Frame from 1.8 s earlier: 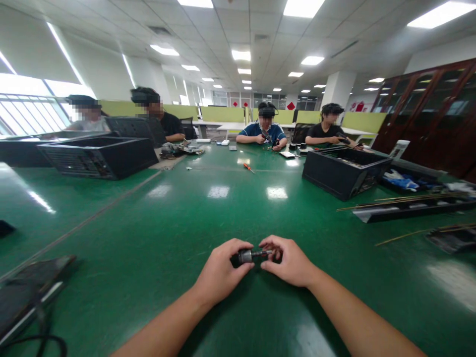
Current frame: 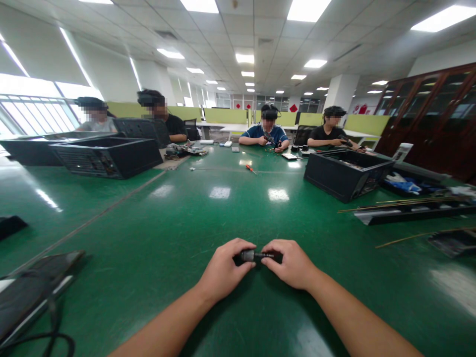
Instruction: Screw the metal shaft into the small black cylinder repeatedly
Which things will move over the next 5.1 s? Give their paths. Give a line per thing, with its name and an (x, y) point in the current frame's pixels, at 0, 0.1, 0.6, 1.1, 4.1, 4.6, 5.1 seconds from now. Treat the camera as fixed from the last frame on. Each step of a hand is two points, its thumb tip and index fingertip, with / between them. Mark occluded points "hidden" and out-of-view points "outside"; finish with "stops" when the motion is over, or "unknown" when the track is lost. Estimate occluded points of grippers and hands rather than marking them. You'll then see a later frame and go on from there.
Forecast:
metal shaft with round base: (249, 256) (249, 256) (248, 255) (247, 253) (99, 303) (99, 303) (151, 278)
small black cylinder: (274, 257) (274, 257) (275, 256) (277, 255) (86, 293) (121, 275) (149, 260)
right hand: (264, 261)/(261, 259) (265, 261)/(262, 258) (268, 262)/(266, 258) (268, 261)/(268, 260) (261, 285)/(252, 272) (261, 286)/(252, 273) (262, 273)/(253, 260)

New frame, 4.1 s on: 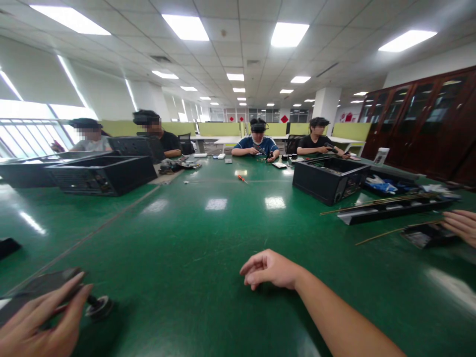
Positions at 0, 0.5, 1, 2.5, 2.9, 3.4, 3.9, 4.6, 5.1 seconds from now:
metal shaft with round base: (100, 306) (100, 306) (147, 284) (241, 257) stops
small black cylinder: (90, 298) (121, 281) (145, 268) (257, 255) (259, 255) (259, 256) (261, 256) (262, 254) (265, 253)
right hand: (248, 285)/(241, 276) (247, 286)/(241, 277) (249, 274)/(242, 265) (255, 263)/(252, 260) (256, 263)/(253, 260) (258, 263)/(256, 261) (258, 263)/(257, 262) (263, 261)/(261, 258) (264, 260)/(263, 256)

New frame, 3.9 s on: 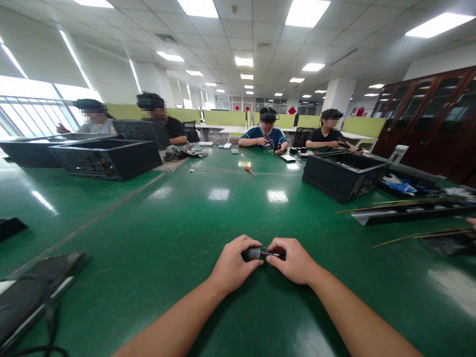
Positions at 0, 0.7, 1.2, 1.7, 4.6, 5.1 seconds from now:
metal shaft with round base: (255, 254) (253, 250) (253, 250) (248, 241) (99, 303) (99, 303)
small black cylinder: (277, 255) (279, 252) (281, 252) (284, 248) (87, 295) (87, 295)
left hand: (260, 262)/(263, 249) (257, 258)/(261, 245) (257, 257)/(260, 244) (252, 246)/(252, 236) unknown
right hand: (269, 259)/(267, 259) (274, 257)/(272, 254) (275, 257)/(274, 253) (278, 253)/(277, 250) (260, 287)/(248, 269) (261, 289)/(248, 270)

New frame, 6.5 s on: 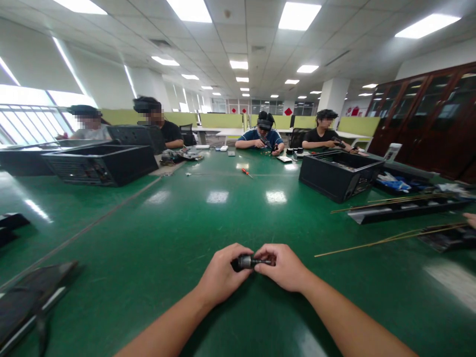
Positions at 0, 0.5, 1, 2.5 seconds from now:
metal shaft with round base: (246, 262) (243, 264) (244, 263) (240, 254)
left hand: (250, 267)/(254, 258) (251, 270)/(254, 260) (249, 270)/(252, 257) (243, 261)/(245, 249)
right hand: (258, 269)/(254, 263) (258, 269)/(255, 267) (261, 268)/(257, 265) (264, 264)/(264, 263)

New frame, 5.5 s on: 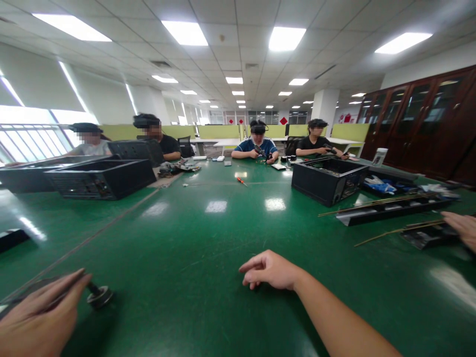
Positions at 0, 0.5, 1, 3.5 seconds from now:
metal shaft with round base: (100, 296) (100, 296) (122, 294) (242, 283)
small black cylinder: (91, 287) (91, 287) (115, 282) (240, 277)
smartphone: (33, 291) (33, 291) (33, 291) (39, 280)
right hand: (245, 280)/(238, 273) (245, 283)/(237, 274) (244, 287)/(237, 274) (246, 297)/(248, 288)

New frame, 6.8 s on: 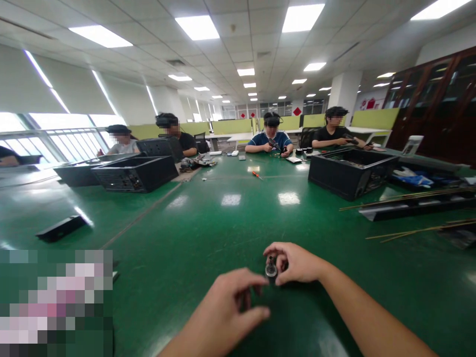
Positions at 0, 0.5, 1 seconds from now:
metal shaft with round base: (271, 270) (264, 265) (264, 263)
left hand: (270, 300)/(268, 273) (272, 281)/(268, 258) (270, 278)/(272, 250)
right hand: (278, 288)/(265, 258) (269, 274)/(268, 252) (268, 269)/(267, 265)

